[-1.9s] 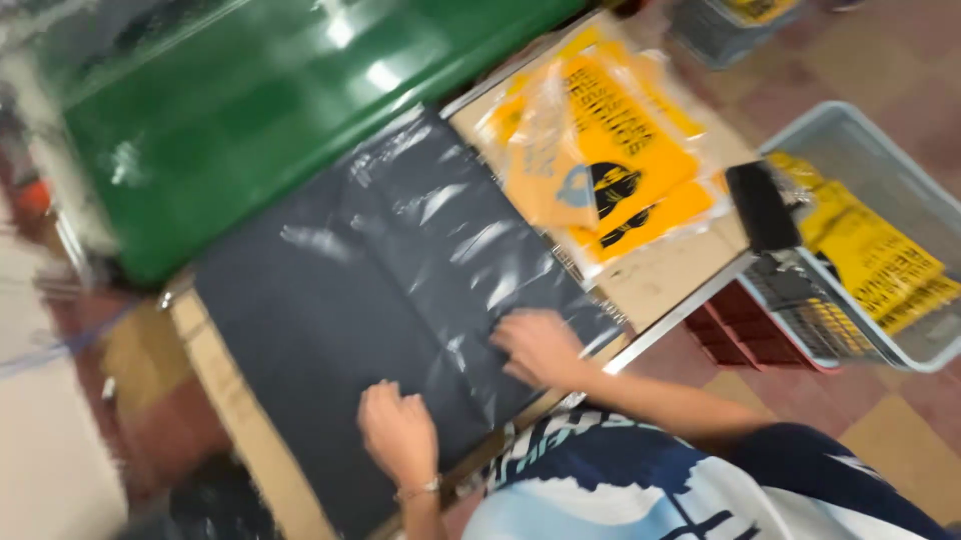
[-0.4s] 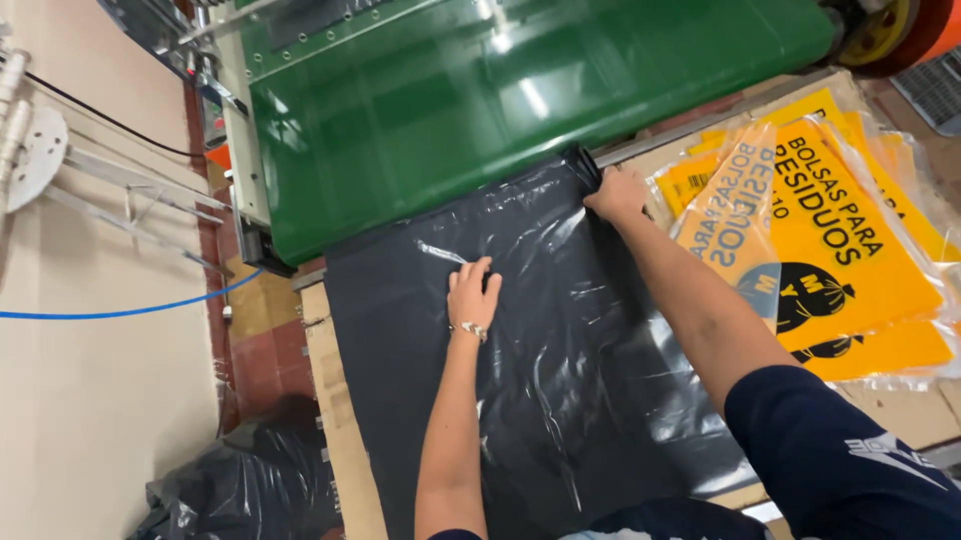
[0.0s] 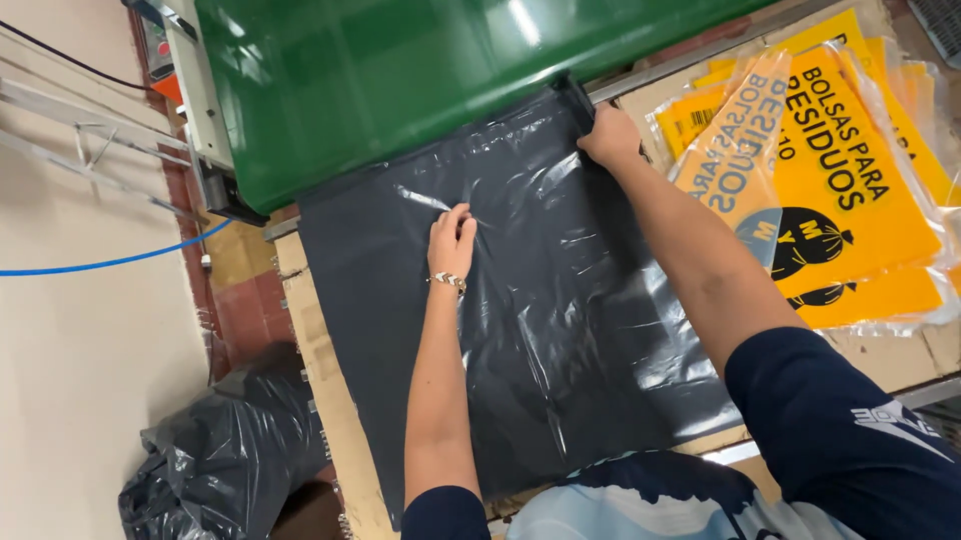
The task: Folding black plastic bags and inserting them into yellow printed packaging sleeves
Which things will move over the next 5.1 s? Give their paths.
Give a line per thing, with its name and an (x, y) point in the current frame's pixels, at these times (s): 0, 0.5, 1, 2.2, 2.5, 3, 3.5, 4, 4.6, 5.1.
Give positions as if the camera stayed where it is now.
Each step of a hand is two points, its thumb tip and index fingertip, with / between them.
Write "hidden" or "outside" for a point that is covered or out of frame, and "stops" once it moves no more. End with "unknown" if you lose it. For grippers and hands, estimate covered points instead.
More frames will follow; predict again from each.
black plastic bags: (503, 300) (520, 342) (533, 337) (527, 387) (527, 383) (526, 381) (556, 440) (614, 369) (689, 414) (743, 423)
yellow printed packaging sleeve: (818, 180) (818, 180) (818, 180) (818, 180) (818, 180) (818, 180) (818, 180) (818, 180) (818, 180) (798, 206)
left hand: (470, 219)/(465, 205) (351, 307)/(354, 303) (345, 297)/(323, 277) (514, 427)/(479, 389) (510, 406)/(479, 376) (448, 451)/(404, 414) (537, 501)/(528, 489) (518, 375)/(506, 385) (680, 346)/(668, 335) (671, 223)/(652, 220)
right hand: (581, 142)/(600, 123) (627, 203)/(621, 197) (642, 182)/(618, 174) (560, 440)/(553, 379) (554, 407)/(560, 356) (592, 348)/(611, 306) (536, 527)/(531, 507) (666, 429)/(642, 427) (752, 406)/(752, 355) (805, 431)/(798, 438)

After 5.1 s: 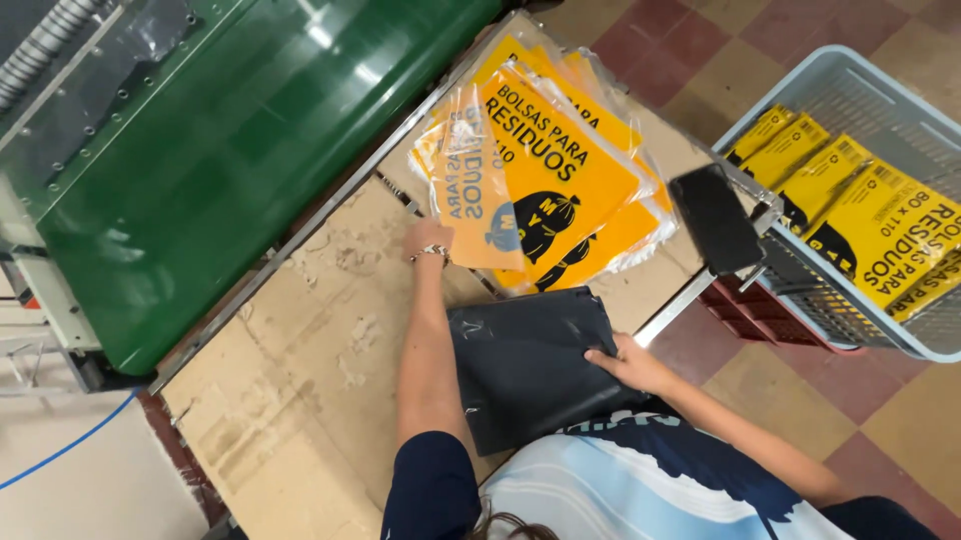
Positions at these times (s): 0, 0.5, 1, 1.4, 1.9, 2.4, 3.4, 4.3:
black plastic bags: (538, 368) (551, 349) (631, 324) (646, 324) (570, 252) (536, 262) (565, 330) (470, 351)
yellow printed packaging sleeve: (533, 177) (524, 145) (518, 147) (516, 149) (495, 122) (471, 121) (327, 276) (343, 300)
left hand: (451, 230)/(442, 233) (579, 179)/(561, 139) (570, 206)/(558, 214) (561, 199)/(553, 204) (517, 150)/(523, 146) (487, 108)/(489, 102) (333, 332)/(327, 323) (385, 394)/(369, 385)
right hand: (583, 353)/(583, 360) (593, 339)/(590, 346) (678, 330)/(679, 325) (693, 331)/(697, 321) (606, 261)/(609, 254) (575, 273)/(574, 270) (605, 345)/(614, 331) (495, 364)/(517, 356)

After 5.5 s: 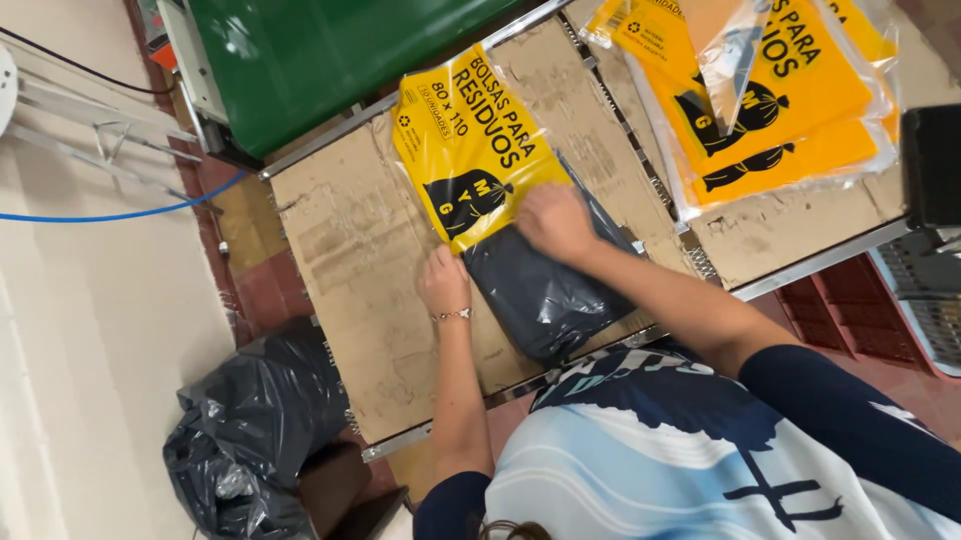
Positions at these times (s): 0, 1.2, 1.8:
yellow printed packaging sleeve: (473, 150) (544, 209) (579, 229)
left hand: (452, 255)/(449, 261) (490, 312)/(489, 327) (565, 298)/(564, 294)
right hand: (516, 223)/(524, 215) (646, 250)/(653, 266) (601, 277)/(592, 287)

